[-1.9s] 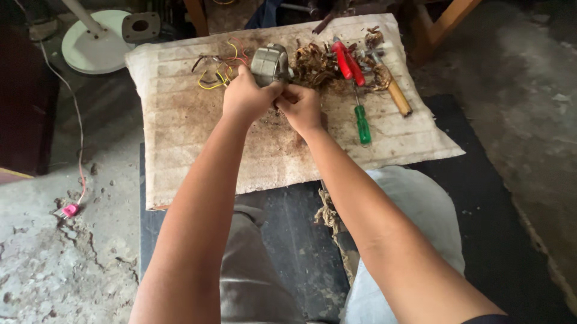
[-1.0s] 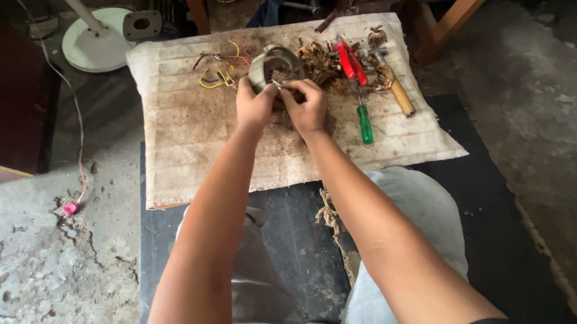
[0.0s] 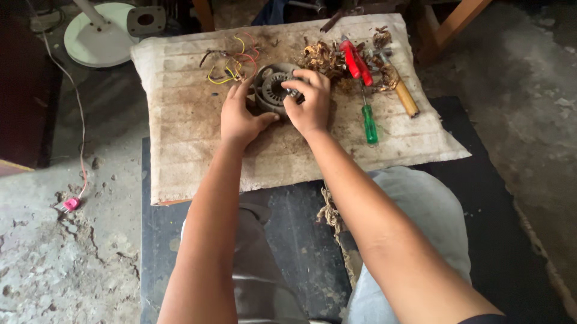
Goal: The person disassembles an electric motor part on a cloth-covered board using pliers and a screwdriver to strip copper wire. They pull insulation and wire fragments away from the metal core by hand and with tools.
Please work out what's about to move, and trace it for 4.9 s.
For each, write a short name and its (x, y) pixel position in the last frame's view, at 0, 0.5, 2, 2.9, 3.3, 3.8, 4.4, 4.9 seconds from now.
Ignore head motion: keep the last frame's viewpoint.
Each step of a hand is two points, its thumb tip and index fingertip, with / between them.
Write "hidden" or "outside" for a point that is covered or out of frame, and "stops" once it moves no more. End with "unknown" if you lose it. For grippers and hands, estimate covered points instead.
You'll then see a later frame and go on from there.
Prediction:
left hand: (277, 120)/(250, 75) (290, 121)/(248, 75) (289, 119)/(249, 75) (290, 118)/(249, 74) (291, 118)/(249, 74) (283, 107)/(278, 90) (287, 110)/(283, 94) (285, 112)/(282, 93)
right hand: (290, 96)/(287, 85) (287, 93)/(289, 88) (289, 96)/(289, 92) (292, 86)/(295, 87) (305, 87)/(306, 81) (298, 89)/(299, 90) (295, 93)/(293, 87) (290, 94)/(290, 89)

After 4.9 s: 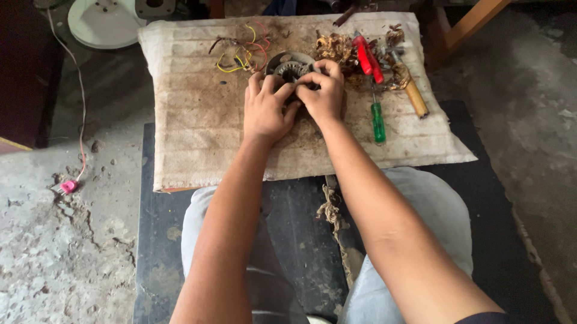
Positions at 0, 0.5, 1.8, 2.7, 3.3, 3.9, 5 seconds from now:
left hand: (296, 106)/(294, 86) (297, 107)/(285, 83) (298, 112)/(298, 87) (297, 115)/(294, 86) (299, 113)/(294, 85) (296, 85)/(292, 81) (290, 90)/(291, 84)
right hand: (301, 88)/(301, 83) (301, 86)/(300, 81) (306, 83)/(308, 83) (305, 87)/(306, 86) (308, 86)/(309, 74) (312, 83)/(316, 69) (317, 78)/(316, 75)

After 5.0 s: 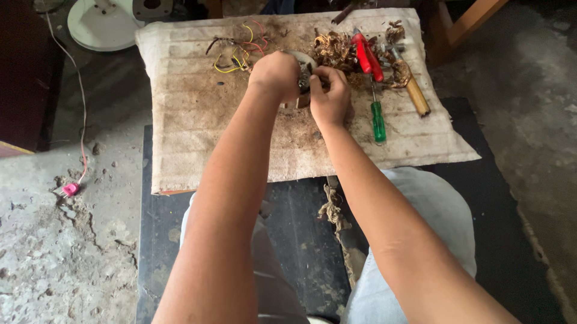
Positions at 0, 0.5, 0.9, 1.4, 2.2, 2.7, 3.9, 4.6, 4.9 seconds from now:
left hand: (288, 89)/(288, 83) (291, 87)/(287, 84) (290, 83)/(288, 80) (303, 87)/(289, 77) (286, 84)/(293, 78) (294, 85)/(285, 76) (299, 72)/(297, 70) (300, 89)/(301, 63) (300, 87)/(298, 59)

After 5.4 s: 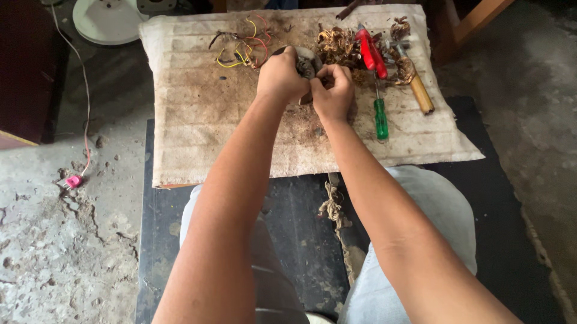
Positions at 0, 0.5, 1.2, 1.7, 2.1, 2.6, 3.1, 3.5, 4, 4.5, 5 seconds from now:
left hand: (305, 83)/(293, 62) (303, 83)/(299, 77) (304, 76)/(299, 74) (301, 84)/(299, 79) (304, 82)/(299, 77) (298, 81)/(301, 75) (297, 81)/(299, 76) (301, 82)/(298, 79) (293, 84)/(299, 83) (292, 85)/(303, 84) (294, 84)/(308, 80)

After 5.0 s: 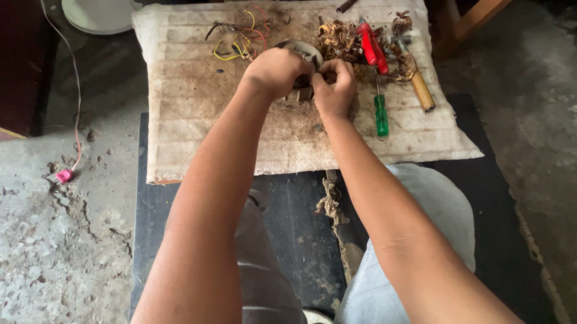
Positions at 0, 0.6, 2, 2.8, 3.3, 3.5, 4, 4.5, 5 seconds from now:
green-handled screwdriver: (380, 106) (380, 106) (380, 106) (375, 109) (356, 87) (349, 91) (340, 85) stops
left hand: (295, 80)/(309, 76) (309, 106)/(281, 39) (303, 106)/(281, 50) (305, 103)/(279, 47) stops
right hand: (317, 76)/(322, 72) (320, 74)/(322, 72) (302, 86)/(312, 76) (362, 120)/(378, 90) (357, 94)/(352, 75) (344, 94)/(340, 83) (332, 80)/(333, 88) (324, 85)/(344, 99) (325, 87)/(332, 93)

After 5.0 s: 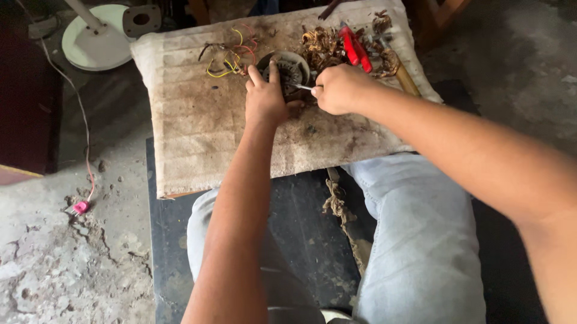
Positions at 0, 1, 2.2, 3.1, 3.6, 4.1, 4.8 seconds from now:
green-handled screwdriver: (325, 90) (335, 89) (342, 78) (338, 75) stops
left hand: (300, 109)/(268, 61) (301, 108)/(284, 78) (288, 89)/(286, 78) (282, 84)/(295, 88) (279, 85)/(287, 85) (289, 88)/(285, 87) (279, 96)/(284, 91)
right hand: (314, 93)/(322, 98) (325, 95)/(326, 93) (313, 89)/(301, 71) (310, 87)/(306, 73) (308, 88)/(306, 77) (309, 85)/(305, 74) (308, 83)/(306, 77)

